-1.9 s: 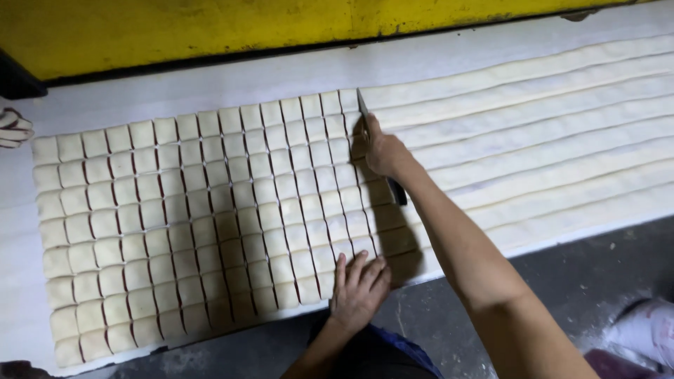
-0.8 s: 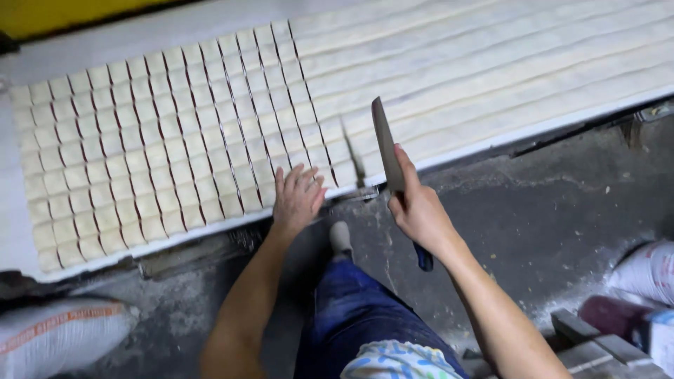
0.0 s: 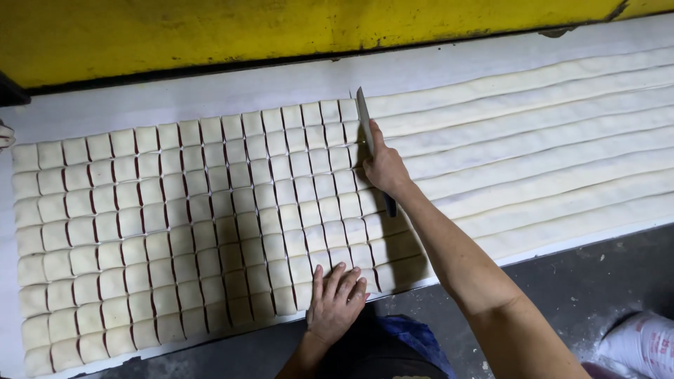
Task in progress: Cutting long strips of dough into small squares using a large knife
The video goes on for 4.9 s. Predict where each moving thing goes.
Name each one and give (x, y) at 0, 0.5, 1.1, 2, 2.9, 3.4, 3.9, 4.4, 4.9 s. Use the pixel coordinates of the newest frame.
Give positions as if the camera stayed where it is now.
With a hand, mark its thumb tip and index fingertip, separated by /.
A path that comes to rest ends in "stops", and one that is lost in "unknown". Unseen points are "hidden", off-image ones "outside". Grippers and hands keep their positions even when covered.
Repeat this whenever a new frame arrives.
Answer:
large knife with blue handle: (371, 142) (368, 141) (404, 262) (399, 164) (386, 139) (388, 141) (412, 224) (506, 353) (446, 209)
left hand: (371, 291)/(363, 282) (367, 287)/(363, 281) (390, 292)/(387, 283) (409, 291)/(410, 278) (407, 281)/(406, 274) (405, 282)/(406, 273) (412, 289)/(411, 279) (406, 282)/(407, 273) (436, 297)/(433, 275)
right hand: (371, 161)/(375, 119) (373, 164)/(372, 125) (403, 293)/(400, 247) (397, 183)/(406, 141) (389, 160)/(392, 120) (395, 165)/(390, 129) (414, 251)/(411, 210) outside/(504, 328) (444, 228)/(451, 185)

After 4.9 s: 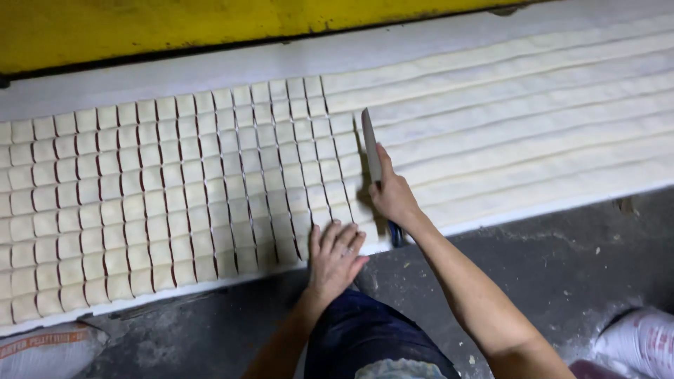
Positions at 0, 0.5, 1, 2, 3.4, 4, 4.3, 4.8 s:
large knife with blue handle: (375, 168) (347, 111) (344, 101) (372, 210) (360, 105) (373, 153) (380, 175) (450, 306)
left hand: (368, 256)/(363, 233) (357, 239)/(355, 229) (360, 238)/(355, 229) (365, 241)/(362, 234) (378, 236)/(373, 219) (378, 236)/(374, 218) (380, 239)/(380, 228) (380, 239)/(379, 229)
right hand: (373, 187)/(378, 145) (348, 128)/(352, 89) (345, 118)/(348, 83) (371, 244)/(370, 198) (363, 123)/(365, 86) (375, 170)/(374, 136) (382, 196)/(380, 162) (449, 333)/(445, 280)

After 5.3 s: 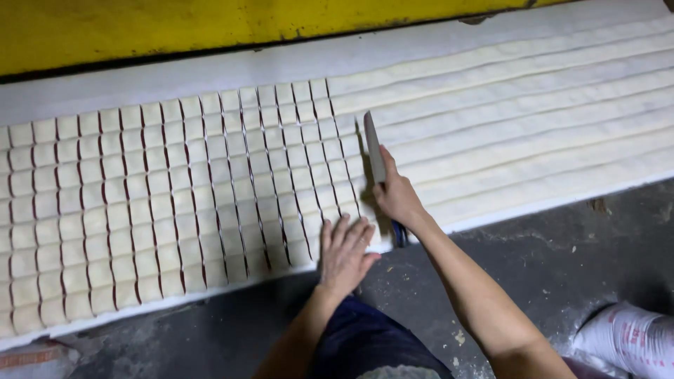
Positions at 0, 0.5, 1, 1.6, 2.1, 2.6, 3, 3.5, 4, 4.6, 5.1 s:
large knife with blue handle: (378, 171) (353, 110) (346, 84) (371, 179) (437, 308) (422, 201) (371, 113) (366, 94) (386, 162) (429, 263) (437, 177)
left hand: (378, 251)/(371, 225) (369, 236)/(366, 219) (364, 230)/(366, 217) (376, 237)/(373, 219) (374, 236)/(373, 225) (394, 245)/(386, 219) (389, 235)/(384, 216) (387, 230)/(384, 213) (387, 226)/(382, 211) (393, 233)/(392, 222) (414, 241)/(411, 218)
right hand: (376, 187)/(381, 146) (354, 126)/(357, 88) (352, 106)/(350, 75) (373, 201)/(370, 165) (443, 325)/(431, 278) (422, 220)/(426, 175) (374, 130)/(377, 90) (368, 115)/(368, 77) (388, 181)/(384, 148) (427, 284)/(418, 239) (437, 196)/(440, 149)

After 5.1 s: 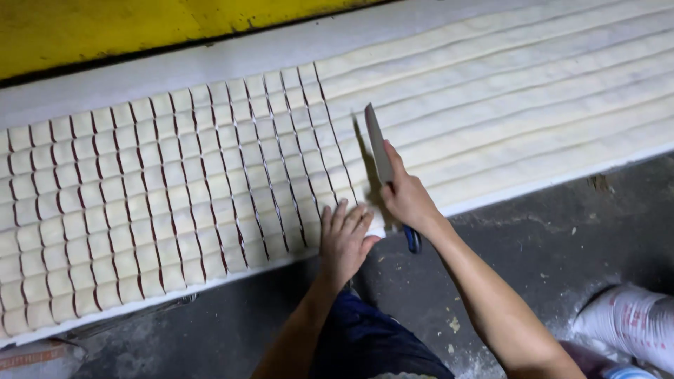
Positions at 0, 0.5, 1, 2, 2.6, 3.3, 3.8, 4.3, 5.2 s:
large knife with blue handle: (384, 171) (341, 89) (330, 67) (428, 289) (386, 132) (359, 88) (375, 134) (411, 209) (387, 100)
left hand: (376, 238)/(371, 214) (370, 225)/(363, 209) (361, 216)/(361, 208) (376, 228)/(372, 216) (374, 230)/(371, 219) (367, 222)/(365, 216) (371, 222)/(368, 212) (392, 224)/(389, 214) (409, 221)/(404, 206)
right hand: (385, 191)/(386, 141) (345, 110)/(343, 70) (339, 90)/(332, 55) (431, 308)/(418, 258) (387, 149)/(388, 107) (362, 105)/(361, 66) (378, 151)/(374, 119) (412, 239)/(401, 191) (390, 116)/(391, 75)

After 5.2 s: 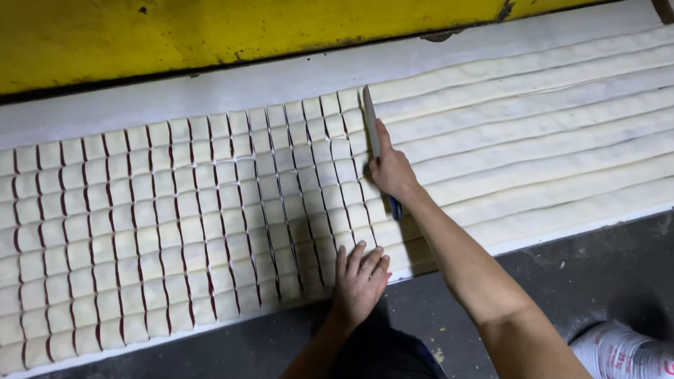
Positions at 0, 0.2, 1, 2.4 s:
large knife with blue handle: (375, 145) (367, 125) (372, 150) (415, 172)
right hand: (377, 162)/(380, 120) (368, 145)/(370, 105) (378, 177)/(372, 133) (416, 189)/(418, 146)

